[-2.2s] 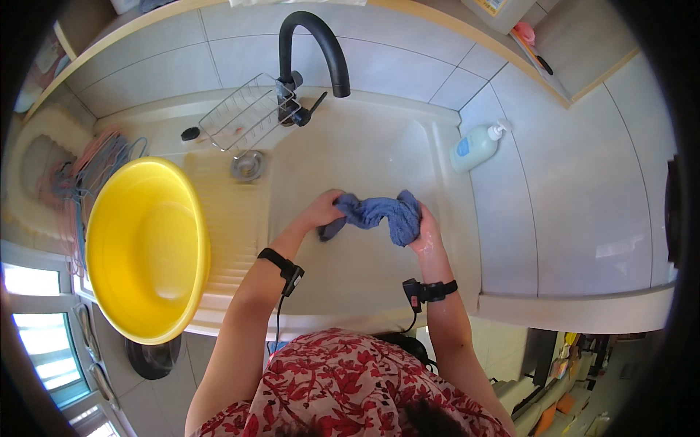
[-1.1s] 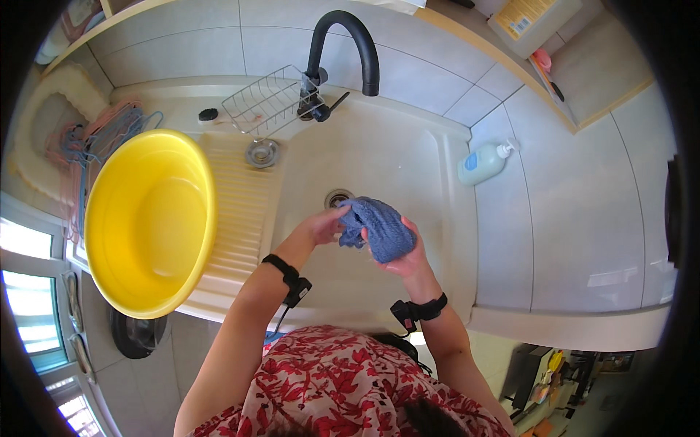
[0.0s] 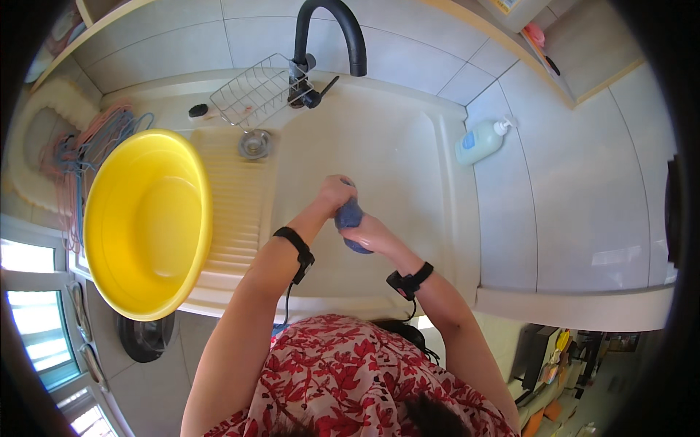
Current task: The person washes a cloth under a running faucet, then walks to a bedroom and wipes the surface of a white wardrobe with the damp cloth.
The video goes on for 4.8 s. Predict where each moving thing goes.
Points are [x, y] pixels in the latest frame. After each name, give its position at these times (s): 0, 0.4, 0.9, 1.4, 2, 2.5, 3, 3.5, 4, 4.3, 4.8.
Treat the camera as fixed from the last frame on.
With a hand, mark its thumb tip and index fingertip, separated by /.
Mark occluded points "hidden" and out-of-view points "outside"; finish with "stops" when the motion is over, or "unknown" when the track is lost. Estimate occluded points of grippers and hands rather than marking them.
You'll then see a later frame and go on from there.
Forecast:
blue cloth: [349, 216] [362, 220] [360, 221] [349, 230] [361, 209] [393, 264] [445, 357] [494, 370] [523, 360] [535, 366] [554, 344]
left hand: [358, 194]/[354, 193] [361, 190]/[359, 192] [353, 178]/[357, 178] [357, 207]/[351, 205] [339, 186]/[337, 189] [398, 271]/[399, 253] [434, 360]/[438, 338] [506, 373]/[504, 363] [535, 364]/[529, 357] [543, 362]/[543, 356] [568, 322]/[569, 317]
right hand: [341, 232]/[346, 223] [361, 217]/[358, 222] [386, 214]/[354, 227] [344, 249]/[351, 233] [377, 249]/[386, 231] [389, 295]/[414, 268] [455, 377]/[455, 362] [488, 389]/[482, 382] [502, 371]/[501, 372] [518, 382]/[514, 381] [534, 372]/[533, 373]

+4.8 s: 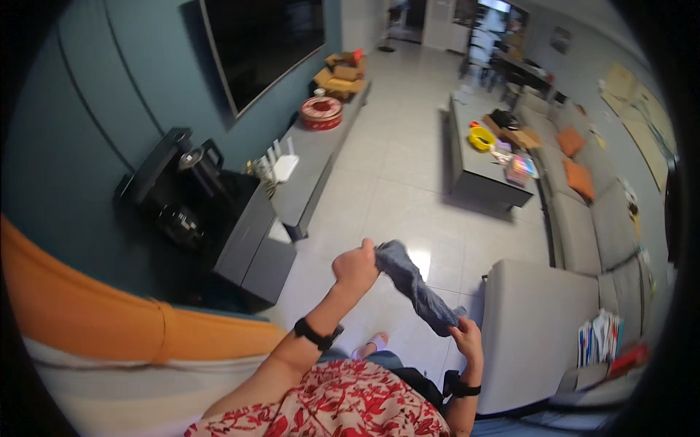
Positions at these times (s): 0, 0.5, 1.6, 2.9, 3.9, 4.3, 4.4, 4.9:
blue cloth: [415, 287] [441, 204] [429, 104] [416, 52] [371, 27] [356, 25] [349, 24] [323, 24]
left hand: [376, 259]/[367, 254] [443, 202]/[441, 180] [410, 97]/[406, 97] [406, 38]/[408, 41] [364, 32]/[367, 33] [355, 24]/[356, 25] [351, 22]/[350, 23] [326, 20]/[321, 21]
right hand: [450, 330]/[454, 324] [448, 215]/[445, 212] [443, 97]/[445, 97] [413, 49]/[410, 50] [367, 28]/[366, 28] [353, 22]/[353, 22] [348, 24]/[350, 24] [319, 24]/[320, 24]

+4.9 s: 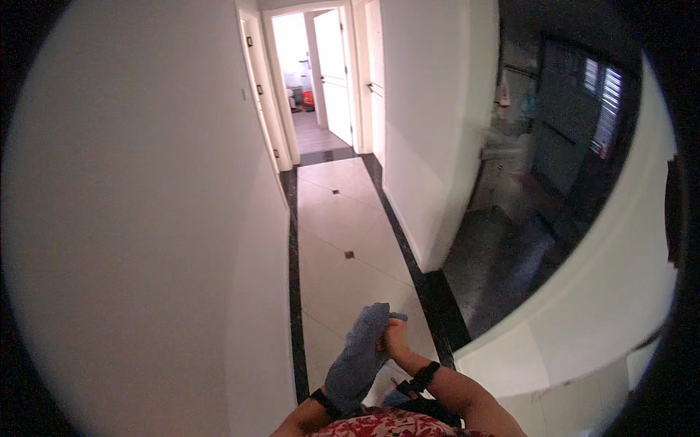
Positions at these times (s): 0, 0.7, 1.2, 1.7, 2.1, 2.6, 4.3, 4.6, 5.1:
blue cloth: [360, 356] [344, 189] [322, 196] [311, 200] [319, 150] [317, 102] [291, 84] [303, 73] [315, 75]
left hand: [381, 359]/[376, 334] [356, 185]/[358, 183] [292, 247]/[290, 252] [307, 193]/[305, 199] [314, 146]/[309, 153] [311, 98]/[315, 106] [294, 84]/[294, 82] [309, 71]/[309, 69] [317, 73]/[318, 74]
right hand: [380, 323]/[374, 330] [379, 181]/[371, 188] [393, 128]/[390, 128] [379, 130]/[380, 132] [378, 131]/[377, 134] [332, 94]/[331, 95] [319, 77]/[319, 78] [320, 74]/[320, 75] [316, 72]/[321, 67]

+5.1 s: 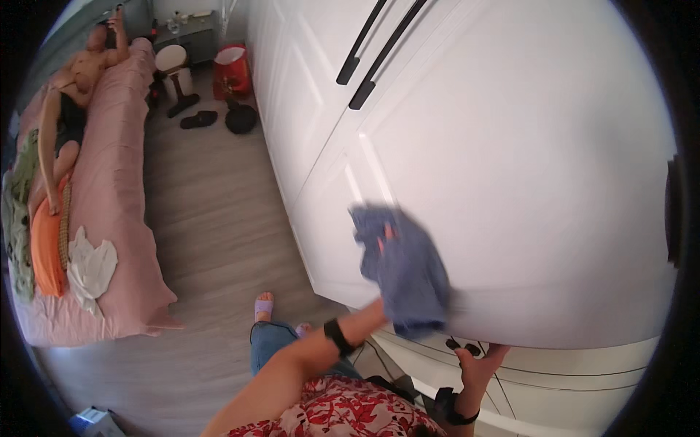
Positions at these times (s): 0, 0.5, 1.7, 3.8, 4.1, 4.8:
blue cloth: [405, 269] [389, 258] [388, 314] [332, 200] [318, 175] [305, 193]
left hand: [424, 256]/[413, 230] [416, 258]/[411, 236] [391, 309]/[390, 302] [325, 216]/[334, 192] [321, 183]/[315, 163] [306, 177]/[300, 178]
right hand: [458, 342]/[500, 323] [475, 347]/[504, 338] unknown

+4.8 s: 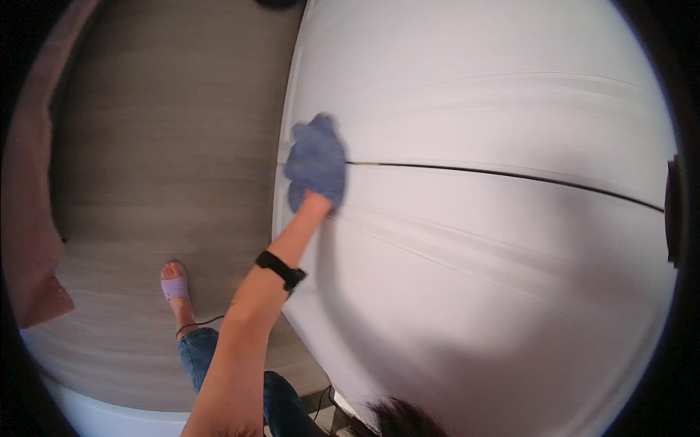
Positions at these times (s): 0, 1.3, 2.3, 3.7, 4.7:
blue cloth: [317, 163] [620, 73] [516, 339] hidden hidden
left hand: [332, 135]/[318, 129] [637, 116]/[629, 77] [519, 373]/[525, 336] unknown

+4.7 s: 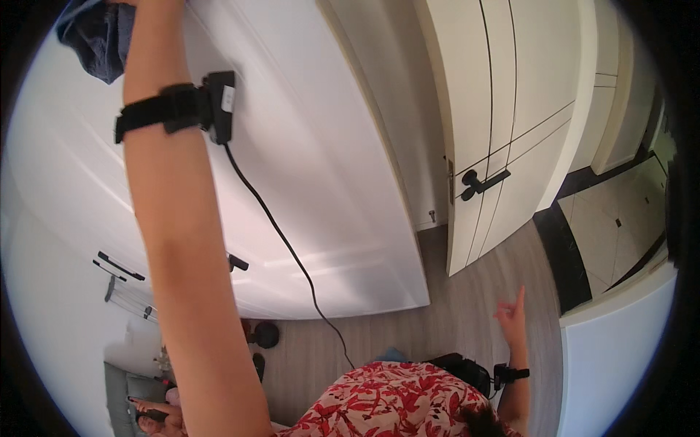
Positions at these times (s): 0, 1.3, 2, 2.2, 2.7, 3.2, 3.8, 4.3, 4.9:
blue cloth: [98, 33] [49, 77] [185, 191] [101, 138] [155, 222] [135, 213] [146, 224] [152, 226] [264, 276]
right hand: [500, 313]/[523, 286] [463, 318]/[476, 307] [471, 317]/[472, 310] [466, 324]/[474, 313] [412, 318]/[432, 288] [396, 327]/[416, 299] [405, 338]/[428, 312] [405, 336]/[427, 310] [400, 339]/[420, 310]

